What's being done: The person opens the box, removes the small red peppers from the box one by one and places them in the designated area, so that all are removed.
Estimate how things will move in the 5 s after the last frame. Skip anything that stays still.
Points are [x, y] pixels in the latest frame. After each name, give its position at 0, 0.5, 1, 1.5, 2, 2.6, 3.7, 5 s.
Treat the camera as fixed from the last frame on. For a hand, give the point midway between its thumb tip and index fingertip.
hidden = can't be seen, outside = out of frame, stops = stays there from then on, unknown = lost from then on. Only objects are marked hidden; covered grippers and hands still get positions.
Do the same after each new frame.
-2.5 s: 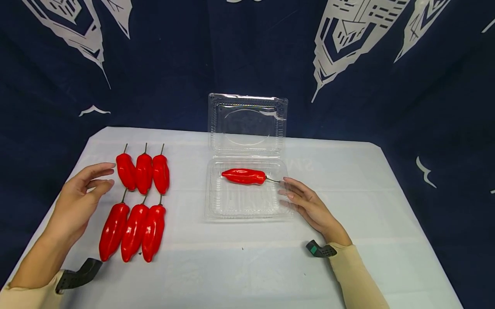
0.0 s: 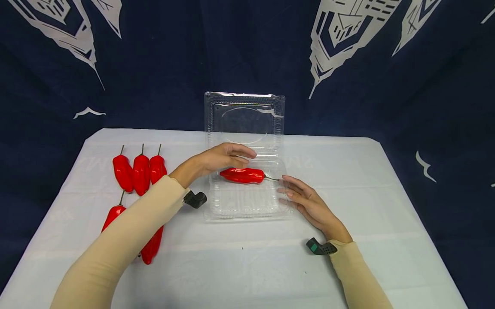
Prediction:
small red pepper: [243, 176] [245, 176] [243, 181] [243, 184] [242, 184] [242, 185] [239, 176] [195, 159]
left hand: [256, 161] [254, 171] [253, 179] [254, 185] [253, 185] [254, 187] [250, 176] [205, 155]

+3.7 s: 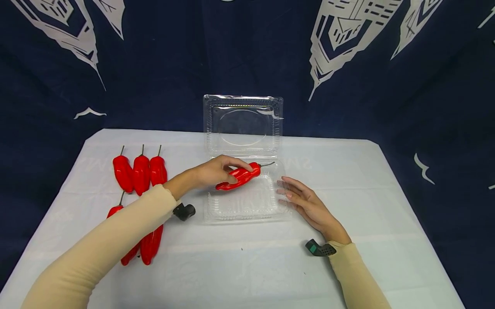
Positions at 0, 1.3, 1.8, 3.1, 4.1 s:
small red pepper: [239, 177] [195, 159] [157, 158] [99, 167] [109, 174]
left hand: [250, 177] [206, 156] [168, 151] [111, 159] [120, 167]

